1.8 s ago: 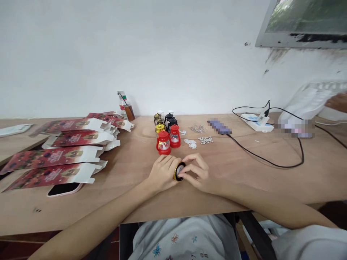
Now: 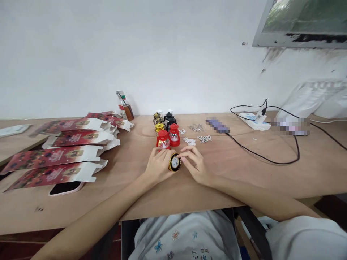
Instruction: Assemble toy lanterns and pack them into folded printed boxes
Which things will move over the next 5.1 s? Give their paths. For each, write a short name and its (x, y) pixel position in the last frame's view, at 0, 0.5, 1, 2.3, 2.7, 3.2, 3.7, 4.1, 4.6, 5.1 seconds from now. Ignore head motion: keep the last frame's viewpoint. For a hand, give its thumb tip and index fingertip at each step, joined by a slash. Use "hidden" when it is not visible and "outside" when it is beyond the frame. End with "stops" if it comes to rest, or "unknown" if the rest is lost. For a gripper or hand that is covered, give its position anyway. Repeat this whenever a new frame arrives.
right hand: (184, 159)/(178, 159) (183, 160)/(177, 161) (180, 161)/(177, 164) (193, 141)/(192, 144) (193, 141)/(194, 142) (177, 168)/(175, 167) (177, 168)/(178, 168) (178, 168)/(177, 168) (180, 165)/(178, 168) (188, 155)/(190, 156)

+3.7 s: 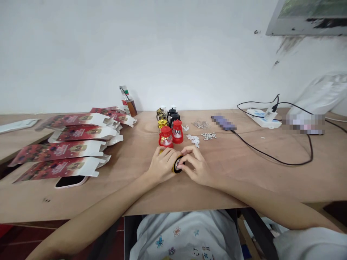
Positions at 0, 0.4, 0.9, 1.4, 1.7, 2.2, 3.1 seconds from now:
gold toy lantern: (176, 163) (176, 163) (176, 162) (173, 158) (174, 151) (183, 140) (184, 145)
left hand: (182, 162)/(181, 157) (181, 161)/(180, 157) (181, 161)/(180, 157) (178, 160)/(178, 153) (176, 150)/(179, 146) (194, 152)/(193, 149) (176, 149)/(185, 151)
right hand: (179, 165)/(180, 165) (180, 165)/(180, 165) (182, 162)/(180, 165) (191, 152)/(193, 153) (181, 168)/(178, 168) (190, 157)/(197, 159) unknown

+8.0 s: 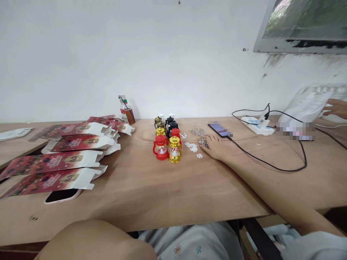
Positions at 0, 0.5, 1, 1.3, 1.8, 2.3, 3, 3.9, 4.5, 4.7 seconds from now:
gold toy lantern: (175, 150) (175, 150) (175, 150) (175, 150) (175, 153) (183, 150) (187, 158) (180, 160) stops
silver button battery: hidden hidden hidden hidden hidden hidden (205, 143) (184, 161) (185, 160) hidden
right hand: (201, 145)/(203, 140) (201, 145)/(203, 144) (202, 144)/(202, 146) (204, 141)/(203, 142) (204, 141)/(203, 144) (200, 142)/(201, 144) (200, 142)/(198, 143) (188, 164)/(184, 166) (190, 165)/(185, 161) (199, 150)/(195, 145)

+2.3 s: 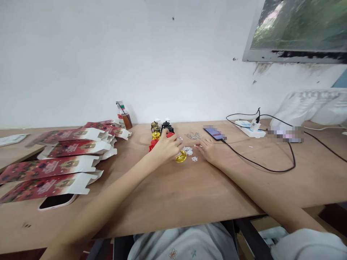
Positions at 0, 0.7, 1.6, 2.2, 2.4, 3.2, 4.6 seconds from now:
gold toy lantern: (178, 153) (181, 160) (175, 163) stops
silver button battery: hidden (199, 146) (178, 164) (179, 162) hidden hidden hidden
silver button battery: hidden hidden hidden hidden hidden (199, 148) (178, 165)
left hand: (178, 150)/(179, 148) (181, 167)/(179, 153) (180, 170)/(178, 157) stops
right hand: (195, 146)/(196, 147) (194, 145)/(193, 146) (182, 166)/(178, 168) (184, 167)/(179, 164) (193, 152)/(189, 148) (200, 150)/(199, 148) (182, 167)/(180, 167)

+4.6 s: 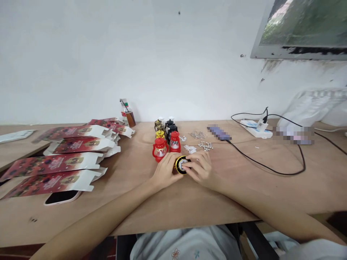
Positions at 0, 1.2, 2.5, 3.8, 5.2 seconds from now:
gold toy lantern: (179, 165) (179, 162) (180, 163) (181, 165) (184, 170)
silver button battery: hidden (206, 148) (183, 164) (184, 166) hidden
right hand: (186, 167)/(184, 167) (208, 149)/(205, 150) (187, 167)/(184, 168) (187, 166)/(187, 169) (198, 169)/(194, 164)

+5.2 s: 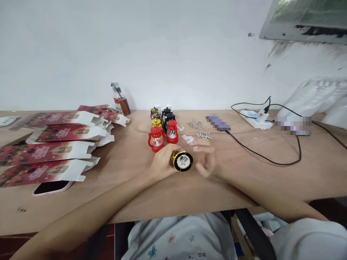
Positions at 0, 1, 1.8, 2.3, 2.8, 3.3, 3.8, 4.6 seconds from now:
gold toy lantern: (181, 160) (178, 155) (175, 158) (177, 160) (177, 161) (177, 160) (177, 160) (176, 151)
white battery cover: hidden (190, 141) (179, 158) (180, 162) (180, 163) (180, 162) (181, 162) hidden
left hand: (184, 164)/(182, 151) (181, 160)/(178, 147) (178, 160)/(176, 150) (180, 163)/(177, 152) (180, 163)/(178, 151) (179, 162)/(178, 152) (182, 163)/(178, 151) (179, 156)/(175, 144)
right hand: (196, 159)/(191, 154) (192, 145)/(192, 146) (190, 159)/(179, 162) (186, 172)/(181, 174) (186, 175)/(182, 177) (185, 173)/(182, 176) (180, 166)/(186, 149) (181, 160)/(185, 151)

